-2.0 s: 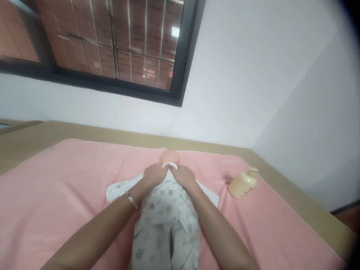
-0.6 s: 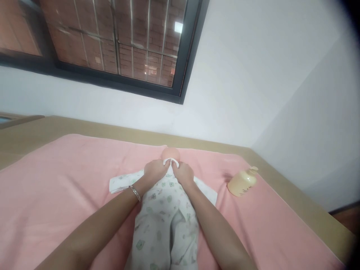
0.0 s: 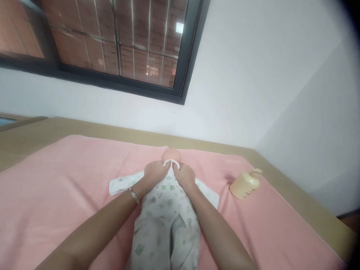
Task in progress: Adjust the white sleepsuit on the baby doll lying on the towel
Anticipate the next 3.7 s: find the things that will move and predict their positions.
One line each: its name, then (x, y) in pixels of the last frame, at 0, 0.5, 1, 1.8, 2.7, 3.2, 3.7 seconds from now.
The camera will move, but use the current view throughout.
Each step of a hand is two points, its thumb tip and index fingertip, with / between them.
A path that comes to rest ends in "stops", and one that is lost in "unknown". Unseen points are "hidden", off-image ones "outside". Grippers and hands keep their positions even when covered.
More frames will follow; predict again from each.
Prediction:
left hand: (170, 161)/(165, 171) (169, 161)/(164, 169) (167, 170)/(164, 173) (167, 172)/(165, 176) (170, 167)/(165, 175) stops
right hand: (174, 163)/(177, 169) (175, 165)/(179, 171) (177, 163)/(178, 174) (172, 168)/(175, 174) (172, 165)/(174, 176) (171, 166)/(175, 174) (172, 165)/(175, 171)

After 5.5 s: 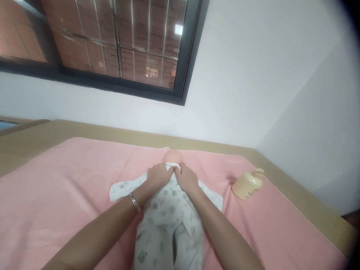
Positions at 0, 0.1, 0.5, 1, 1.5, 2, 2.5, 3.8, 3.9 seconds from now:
right hand: (177, 166)/(179, 169) (177, 166)/(180, 169) (177, 166)/(180, 172) (175, 169)/(179, 176) (174, 168)/(178, 176) (175, 167)/(178, 177) (178, 166)/(180, 177) stops

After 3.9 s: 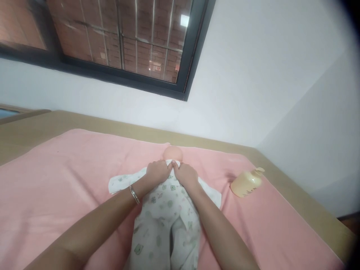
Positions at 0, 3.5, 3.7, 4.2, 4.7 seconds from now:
white patterned baby sleepsuit: (168, 204) (162, 194) (161, 196) (173, 203) (167, 197)
right hand: (174, 161)/(179, 170) (160, 179)/(159, 165) (159, 178)/(160, 163) (187, 192)/(185, 193) (181, 170)/(179, 172)

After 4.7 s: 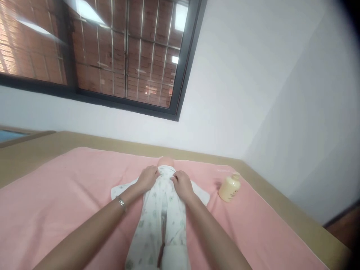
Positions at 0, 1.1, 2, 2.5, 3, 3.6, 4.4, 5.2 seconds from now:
white patterned baby sleepsuit: (164, 201) (163, 192) (166, 195) (167, 199) (165, 205) (165, 204) (164, 202) (165, 199)
left hand: (159, 172)/(157, 176) (155, 194)/(156, 199) (159, 207)/(159, 212) (159, 208)/(161, 207) (152, 193)/(152, 196) (152, 179)/(150, 186) (173, 232)/(174, 228) unknown
right hand: (175, 177)/(174, 179) (175, 204)/(169, 196) (163, 222)/(160, 227) (159, 233)/(155, 236) (159, 234)/(156, 233) (156, 246)/(156, 246) (184, 219)/(182, 221) (186, 208)/(186, 216)

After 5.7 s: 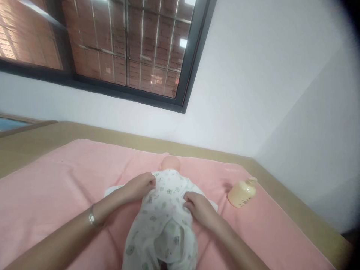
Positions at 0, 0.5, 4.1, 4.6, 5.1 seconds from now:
white patterned baby sleepsuit: (165, 210) (165, 210) (168, 201) stops
right hand: (190, 204)/(189, 208) (188, 183)/(188, 185) unknown

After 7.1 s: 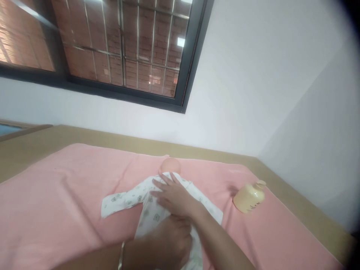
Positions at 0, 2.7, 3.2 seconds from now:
white patterned baby sleepsuit: (159, 213) (167, 214) (166, 213)
right hand: (161, 199)/(153, 192) (165, 191)/(163, 179) (166, 187)/(168, 174)

